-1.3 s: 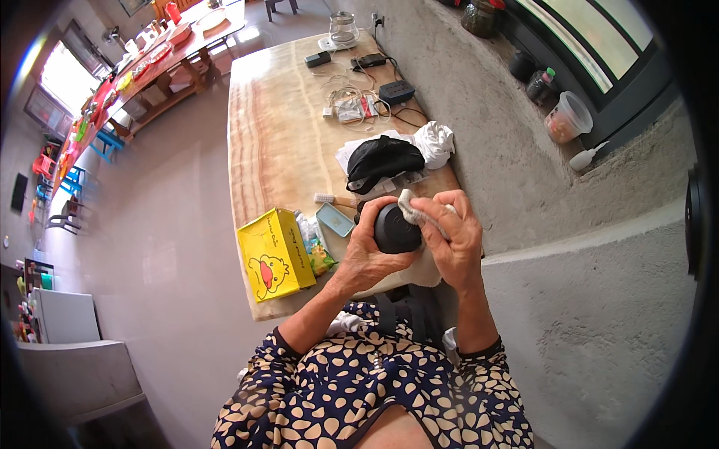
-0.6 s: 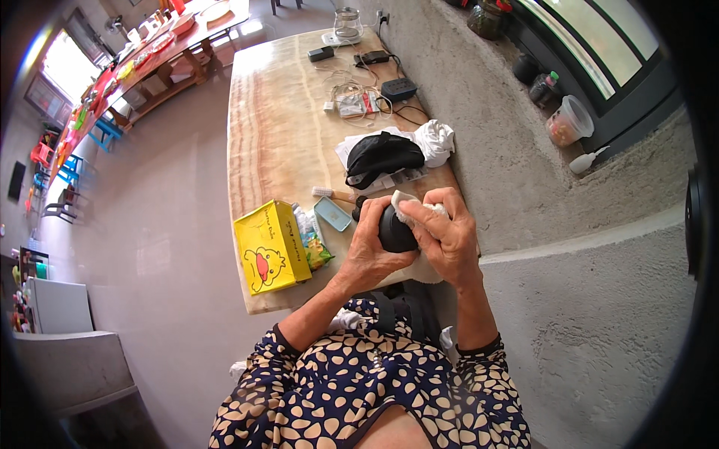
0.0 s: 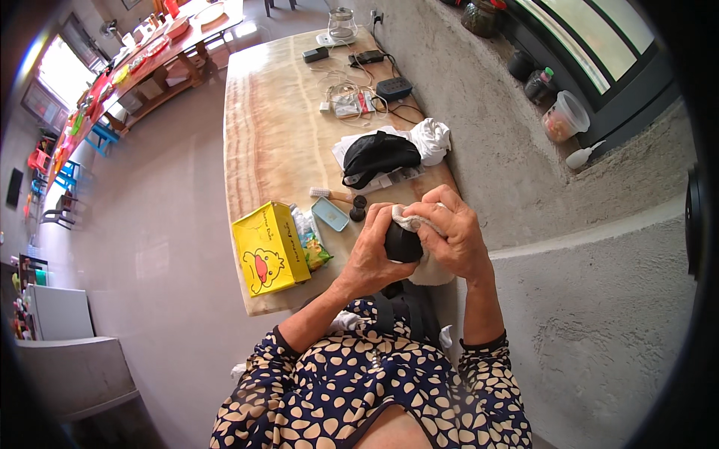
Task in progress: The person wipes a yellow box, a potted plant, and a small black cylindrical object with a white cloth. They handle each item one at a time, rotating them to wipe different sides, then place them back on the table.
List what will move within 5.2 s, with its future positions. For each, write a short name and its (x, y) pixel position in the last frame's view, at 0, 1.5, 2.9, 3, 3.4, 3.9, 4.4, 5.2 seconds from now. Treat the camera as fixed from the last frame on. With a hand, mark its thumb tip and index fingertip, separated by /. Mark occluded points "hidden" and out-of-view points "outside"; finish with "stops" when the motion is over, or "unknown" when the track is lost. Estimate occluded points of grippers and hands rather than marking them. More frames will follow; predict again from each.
small black jar: (402, 244) (405, 206) (358, 239) (357, 238) (332, 217) (331, 221) (334, 249) (336, 231)
white wiping cloth: (418, 229) (431, 198) (388, 260) (386, 260) (363, 230) (353, 251) (363, 269) (366, 245)
left hand: (414, 259)/(408, 212) (424, 236)/(404, 185) (377, 269)/(357, 209) (375, 268)/(356, 209) (354, 247)/(340, 203) (346, 246)/(339, 196) (352, 282)/(339, 214) (353, 267)/(340, 203)
right hand: (418, 228)/(409, 213) (435, 206)/(429, 187) (380, 213)/(365, 206) (379, 212)/(365, 204) (364, 247)/(364, 222) (368, 231)/(367, 206) (370, 229)/(350, 217) (375, 243)/(372, 219)

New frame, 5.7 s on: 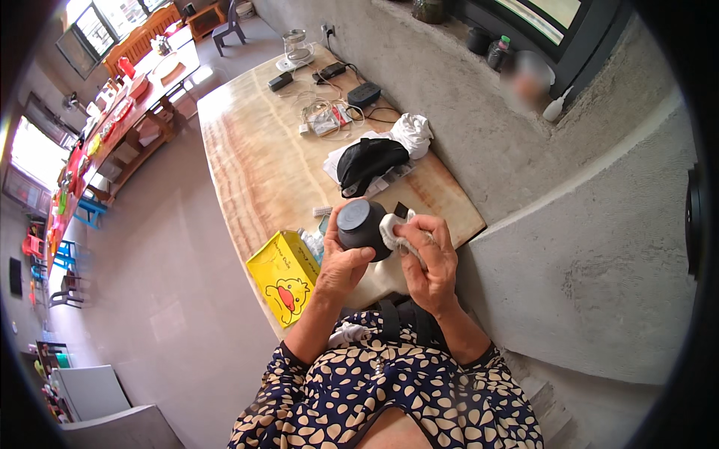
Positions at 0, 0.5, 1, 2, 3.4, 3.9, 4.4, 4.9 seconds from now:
small black jar: (363, 228) (392, 229) (433, 167) (444, 41) (453, 24) stops
small black jar: (477, 42) (477, 42) (477, 42) (477, 42) (464, 47) (464, 108) (459, 156) (452, 178)
white wiping cloth: (393, 231) (418, 253) (441, 215) (481, 198) (489, 194) (484, 108) (475, 177) (464, 194)
left hand: (375, 254)/(359, 201) (413, 257)/(382, 203) (454, 190)/(415, 153) (456, 51)/(433, 37) (471, 56)/(454, 42) (450, 108)/(449, 105) (446, 151)/(444, 146) (437, 171)/(443, 161)
right hand: (403, 246)/(399, 227) (414, 205)/(401, 198) (462, 175)/(442, 173) (483, 178)/(475, 184) (489, 178)/(482, 181) (483, 121)/(489, 103) (472, 139)/(468, 134) (461, 208)/(472, 184)

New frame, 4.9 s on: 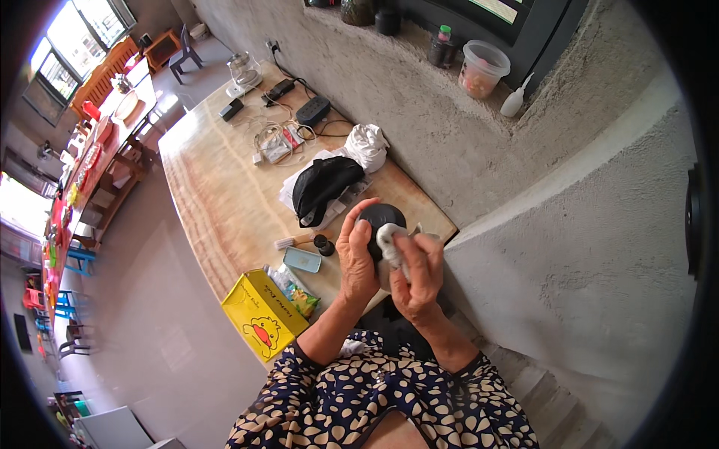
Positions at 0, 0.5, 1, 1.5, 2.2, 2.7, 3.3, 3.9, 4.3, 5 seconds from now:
small black jar: (380, 226) (362, 245) (364, 260) (357, 267) (353, 250) (366, 267) (355, 241) (353, 260) (350, 252) (350, 252)
white wiping cloth: (393, 245) (390, 267) (390, 282) (383, 268) (367, 268) (392, 286) (368, 271) (377, 282) (368, 267) (370, 267)
left hand: (364, 219)/(374, 201) (381, 267)/(358, 212) (387, 279)/(367, 230) (386, 284)/(369, 231) (370, 273)/(352, 223) (377, 287)/(360, 235) (349, 260)/(351, 221) (334, 258)/(351, 229) (331, 256)/(367, 246) (345, 262)/(358, 238)
right hand: (393, 259)/(402, 233) (404, 236)/(397, 216) (383, 239)/(378, 218) (374, 265)/(365, 248) (374, 281)/(368, 267) (386, 225)/(378, 218) (367, 281)/(367, 267) (390, 237)/(382, 226) (375, 277)/(371, 263) (375, 280)/(373, 266)

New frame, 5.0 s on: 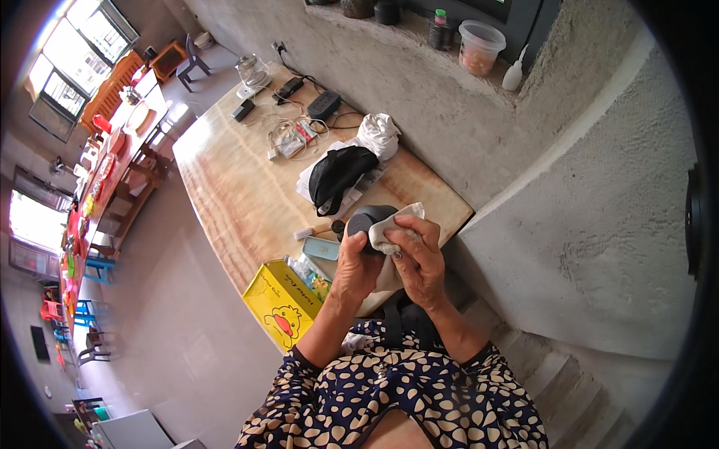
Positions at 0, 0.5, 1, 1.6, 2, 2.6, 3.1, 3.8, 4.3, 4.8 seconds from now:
small black jar: (366, 223) (378, 249) (364, 223) (369, 235) (363, 232) (380, 257) (383, 238) (379, 247) (370, 245) (382, 244)
white wiping cloth: (386, 236) (403, 258) (381, 241) (396, 258) (388, 236) (408, 269) (404, 251) (400, 269) (389, 237) (414, 247)
left hand: (362, 234)/(374, 213) (382, 249)/(378, 214) (357, 232)/(378, 220) (358, 243)/(365, 214) (355, 240)/(371, 211) (370, 263)/(383, 223) (381, 245)/(393, 220) (368, 252)/(372, 223) (358, 252)/(373, 217) (370, 260)/(376, 217)
right hand: (392, 250)/(389, 234) (390, 219)/(379, 212) (389, 253)/(384, 240) (397, 201)/(384, 204) (392, 248)/(388, 228) (382, 223)/(374, 223) (407, 258)/(403, 244) (410, 222)/(402, 214) (398, 243)/(398, 224) (418, 219)/(418, 204)

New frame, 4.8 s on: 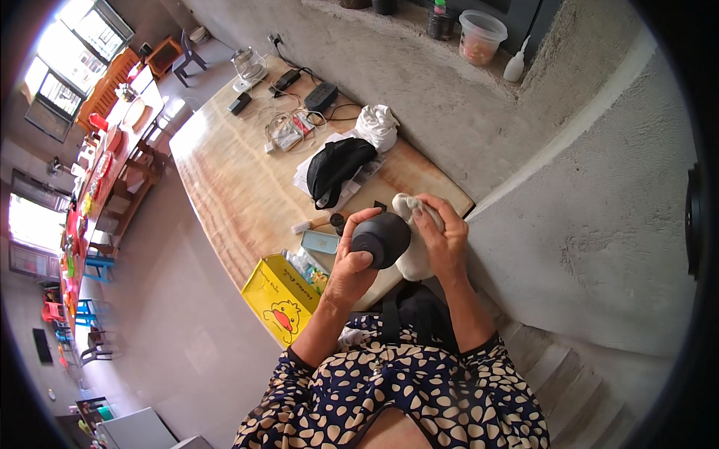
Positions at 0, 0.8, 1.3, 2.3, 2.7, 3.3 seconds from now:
small black jar: (381, 239) (377, 243) (390, 262) (393, 249) (381, 243) (394, 260)
white wiping cloth: (415, 241) (404, 250) (386, 234) (423, 262) (403, 238) (419, 266)
left hand: (369, 255)/(374, 210) (371, 255)/(381, 216) (390, 268)/(397, 227) (389, 265)/(392, 221) (384, 262)/(385, 219) (399, 272)/(396, 233)
right hand: (419, 212)/(418, 197) (402, 247)/(399, 229) (397, 247)/(378, 235) (410, 222)/(401, 215) (412, 250)/(405, 234) (397, 232)/(386, 228)

